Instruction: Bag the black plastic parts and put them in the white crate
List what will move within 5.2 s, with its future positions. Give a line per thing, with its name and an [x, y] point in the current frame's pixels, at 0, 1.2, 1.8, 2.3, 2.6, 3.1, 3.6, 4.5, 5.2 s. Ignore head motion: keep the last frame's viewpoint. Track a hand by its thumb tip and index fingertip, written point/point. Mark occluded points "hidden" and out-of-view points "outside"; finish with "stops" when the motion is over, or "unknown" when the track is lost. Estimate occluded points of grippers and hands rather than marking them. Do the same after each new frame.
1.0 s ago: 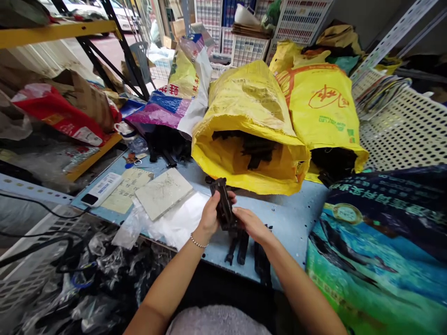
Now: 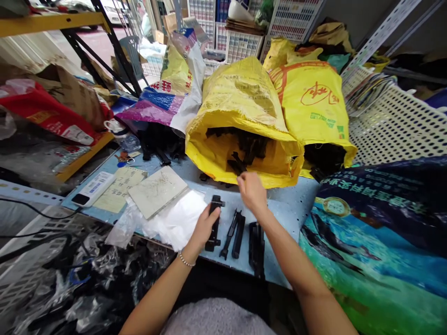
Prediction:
black plastic bracket: hidden hidden [234, 186] [223, 218] [218, 220] [229, 228] [203, 215] [193, 238] [164, 260]
black plastic bracket: [238, 167] [220, 207] [224, 227] stops
black plastic bracket: [214, 222] [237, 239] stops
small clear plastic bag: hidden hidden hidden hidden hidden [193, 213] [187, 220] [189, 218] [164, 249]
left hand: [220, 211]/[221, 208] [222, 202]/[219, 191] [230, 195]/[226, 184] [224, 205]/[229, 207] [217, 210]/[225, 214] [195, 229]/[196, 223] [189, 222]/[188, 227] [173, 223]/[185, 210] [154, 289]/[159, 277]
right hand: [238, 179]/[238, 181] [229, 218]/[229, 231] [237, 199]/[244, 193] [234, 199]/[233, 214] [226, 246]/[223, 251] [226, 238]/[224, 228] [199, 229]/[200, 221] [198, 252]/[198, 234] [185, 274]/[174, 255]

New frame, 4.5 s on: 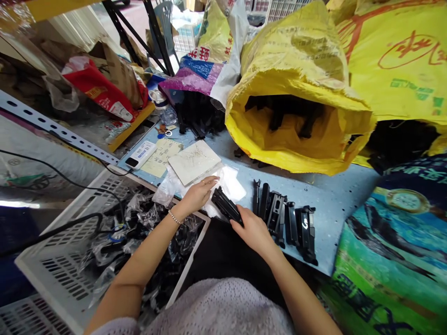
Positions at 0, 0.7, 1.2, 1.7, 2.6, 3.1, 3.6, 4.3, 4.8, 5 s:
black plastic bracket: [228, 207] [207, 218] [130, 199] hidden hidden hidden hidden hidden hidden hidden
black plastic bracket: [261, 200] [261, 200] [254, 201] [254, 179] [231, 192] [195, 241] hidden hidden hidden hidden
black plastic bracket: [276, 215] [276, 215] [276, 215] [276, 215] [276, 215] [276, 215] [258, 199] [247, 178] [235, 208] [227, 196]
small clear plastic bag: [225, 189] [207, 209] [130, 199] hidden hidden hidden hidden hidden hidden hidden
small clear plastic bag: hidden hidden hidden [225, 185] [225, 187] [201, 239] hidden hidden hidden hidden
left hand: [209, 191]/[221, 181] [199, 240]/[203, 231] [134, 198]/[134, 197] [233, 200]/[232, 200] [207, 200]/[219, 191] [187, 241]/[196, 229] unknown
right hand: [233, 220]/[232, 205] [227, 234]/[216, 216] [266, 189]/[251, 189] [254, 196]/[251, 190] [231, 203]/[231, 205] [251, 232]/[236, 218] [274, 202]/[267, 192] [246, 190]/[238, 189] [241, 213]/[237, 223] [232, 213]/[231, 215]

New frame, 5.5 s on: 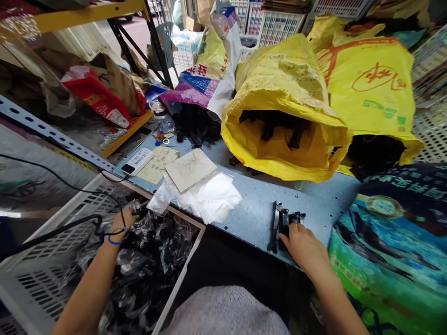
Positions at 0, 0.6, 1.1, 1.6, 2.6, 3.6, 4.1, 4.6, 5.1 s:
black plastic bracket: [279, 227] [250, 204] [237, 194] [231, 204] hidden hidden hidden hidden hidden
black plastic bracket: [297, 221] [297, 221] [297, 221] [297, 221] [299, 242] [224, 183] [224, 185] [231, 193] [219, 201]
right hand: [284, 232]/[290, 233] [257, 213]/[255, 207] [236, 202]/[234, 200] [231, 214]/[228, 216] [306, 227]/[285, 216] [226, 199]/[222, 201] [226, 199]/[223, 202] [234, 206]/[230, 206] [224, 216]/[224, 220]

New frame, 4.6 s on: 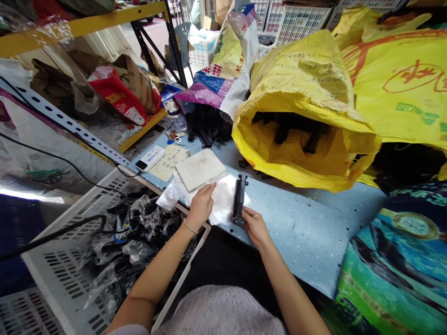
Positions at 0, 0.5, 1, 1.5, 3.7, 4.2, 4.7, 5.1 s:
black plastic bracket: [240, 199] [227, 205] [158, 232] hidden hidden hidden hidden hidden
black plastic bracket: hidden hidden hidden hidden hidden [304, 231] [275, 231] [279, 232]
small clear plastic bag: [223, 197] [226, 197] [167, 229] hidden hidden hidden hidden hidden
yellow woven sack: [302, 111] [302, 111] [302, 111] [302, 111] [317, 99] [316, 109] stops
left hand: [208, 198]/[218, 186] [221, 228]/[237, 211] [164, 231]/[167, 226] unknown
right hand: [241, 210]/[237, 209] [230, 219]/[231, 223] [231, 242]/[225, 236] [233, 240]/[228, 236] [309, 172]/[309, 158] [315, 209]/[316, 198] [277, 237]/[267, 238] [288, 235]/[279, 230]

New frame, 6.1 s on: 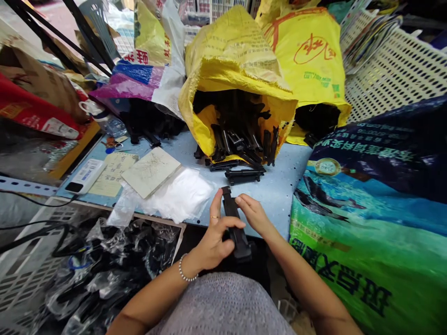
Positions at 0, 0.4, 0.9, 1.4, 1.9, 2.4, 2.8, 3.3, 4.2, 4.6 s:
black plastic bracket: [235, 224] [222, 205] [235, 205] [248, 205] [263, 205] stops
black plastic bracket: [244, 176] [239, 174] [225, 199] [218, 202] [222, 207] [225, 207] [226, 208] [228, 208] [237, 213] [235, 202]
black plastic bracket: hidden hidden hidden hidden hidden [228, 200] [222, 205] [214, 200] [220, 202] [223, 202]
black plastic bracket: hidden hidden hidden hidden hidden [247, 157] [247, 157] [247, 152] [215, 196] [208, 198]
right hand: [238, 199]/[239, 209] [244, 176]/[242, 170] [238, 182]/[237, 195] [215, 234]/[221, 234] [253, 158]/[255, 156] [239, 209]/[234, 205] [234, 192]/[234, 197] [246, 164]/[249, 163] [229, 200]/[229, 207] [231, 202]/[232, 208]

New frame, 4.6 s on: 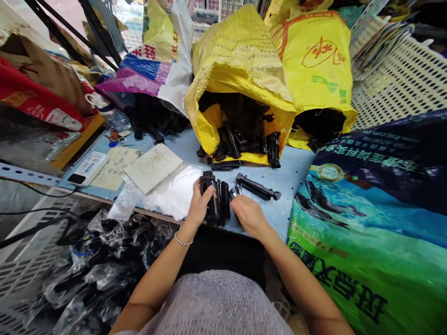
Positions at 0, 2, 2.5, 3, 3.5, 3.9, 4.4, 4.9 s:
black plastic bracket: [236, 201] [254, 213] hidden hidden hidden hidden hidden hidden
black plastic bracket: [210, 196] [222, 202] [222, 202] [222, 202] [222, 202] [222, 202] [222, 202] [221, 208]
black plastic bracket: hidden [216, 200] [241, 201] [236, 195] [214, 186] [221, 193] [189, 209] [102, 230]
small clear plastic bag: hidden hidden [202, 184] [194, 182] [190, 191] [191, 190] [185, 200] [102, 230]
right hand: [233, 201]/[233, 207] [223, 224]/[223, 237] [248, 213]/[243, 203] [238, 205]/[230, 205] [212, 192]/[208, 191] [222, 204]/[217, 204] [197, 220]/[196, 222] [221, 192]/[211, 192]

